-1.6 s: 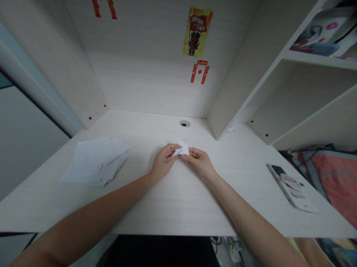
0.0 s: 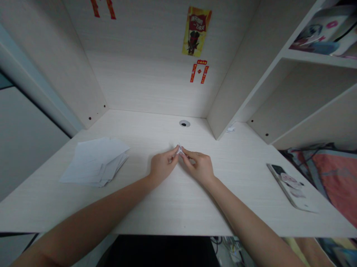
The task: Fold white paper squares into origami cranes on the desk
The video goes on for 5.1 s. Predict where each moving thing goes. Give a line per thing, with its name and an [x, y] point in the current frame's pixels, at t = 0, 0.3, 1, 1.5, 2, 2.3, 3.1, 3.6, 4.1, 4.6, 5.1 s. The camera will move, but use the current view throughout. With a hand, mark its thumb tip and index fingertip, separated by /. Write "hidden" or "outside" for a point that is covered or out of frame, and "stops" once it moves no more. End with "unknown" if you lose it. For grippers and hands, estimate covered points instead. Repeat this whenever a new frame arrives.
right hand: [184, 157]/[181, 149] [184, 157]/[183, 146] [186, 155]/[186, 142] [186, 156]/[186, 143] [186, 155]/[189, 139] [186, 155]/[190, 139] [187, 154]/[191, 138] [186, 154]/[185, 143] [184, 153]/[183, 146] [184, 154]/[183, 146] [186, 154]/[183, 149]

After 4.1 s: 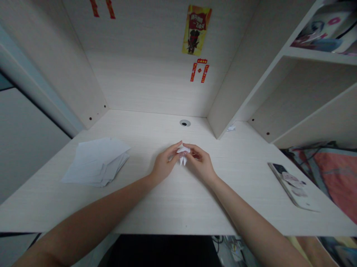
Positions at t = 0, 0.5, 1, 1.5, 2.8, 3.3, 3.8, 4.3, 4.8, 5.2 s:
left hand: [182, 154]/[182, 142] [182, 155]/[183, 144] [181, 155]/[183, 148] [182, 156]/[184, 149] [184, 155]/[185, 154] [183, 155]/[179, 149] [183, 154]/[184, 154] [183, 155]/[183, 157] [181, 152]/[179, 156] [182, 152]/[176, 160]
right hand: [185, 153]/[183, 146] [185, 154]/[183, 145] [187, 154]/[184, 149] [186, 155]/[185, 152] [189, 153]/[187, 152] [186, 152]/[186, 148] [185, 154]/[184, 148] [185, 155]/[184, 149] [181, 157]/[180, 159] [181, 159]/[182, 163]

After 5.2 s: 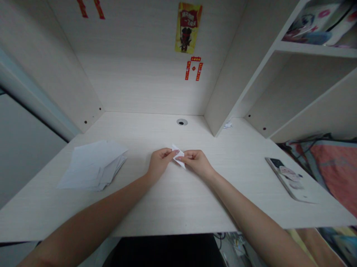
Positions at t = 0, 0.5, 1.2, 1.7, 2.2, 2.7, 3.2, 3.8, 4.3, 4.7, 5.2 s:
left hand: [179, 152]/[174, 160] [177, 150]/[173, 158] [176, 149]/[176, 152] [175, 149]/[176, 152] [178, 151]/[177, 156] [175, 150]/[177, 151] [175, 150]/[177, 149] [166, 142]/[172, 145] [173, 147]/[174, 151] [178, 150]/[178, 152] [175, 149]/[174, 155]

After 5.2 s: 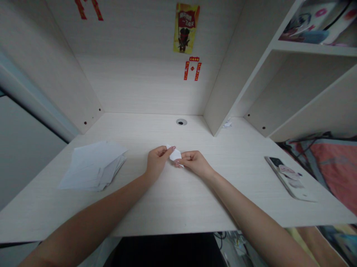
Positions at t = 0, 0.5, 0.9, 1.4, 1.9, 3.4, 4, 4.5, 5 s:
partly folded white origami paper: [176, 155] [176, 151] [175, 151] [176, 147] [177, 150] [179, 151] [180, 150] [182, 147] [181, 147]
left hand: [175, 148]/[173, 155] [178, 153]/[179, 156] [177, 153]/[178, 153] [175, 149]/[173, 144] [175, 149]/[176, 148] stops
right hand: [177, 162]/[176, 163] [177, 159]/[176, 161] [182, 153]/[179, 151] [181, 155]/[179, 147] [182, 154]/[179, 149] [181, 156]/[178, 150] [181, 153]/[179, 153] [183, 150]/[182, 149] [183, 150]/[182, 148]

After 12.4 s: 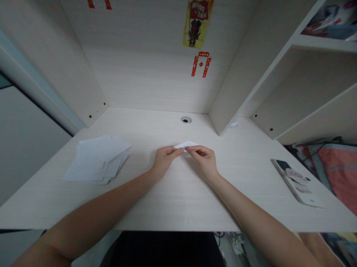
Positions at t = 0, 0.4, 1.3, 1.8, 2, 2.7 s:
right hand: [188, 149]/[187, 149] [188, 150]/[188, 148] [192, 146]/[191, 142] [187, 150]/[187, 145] [187, 149]/[187, 146] [190, 148]/[190, 144]

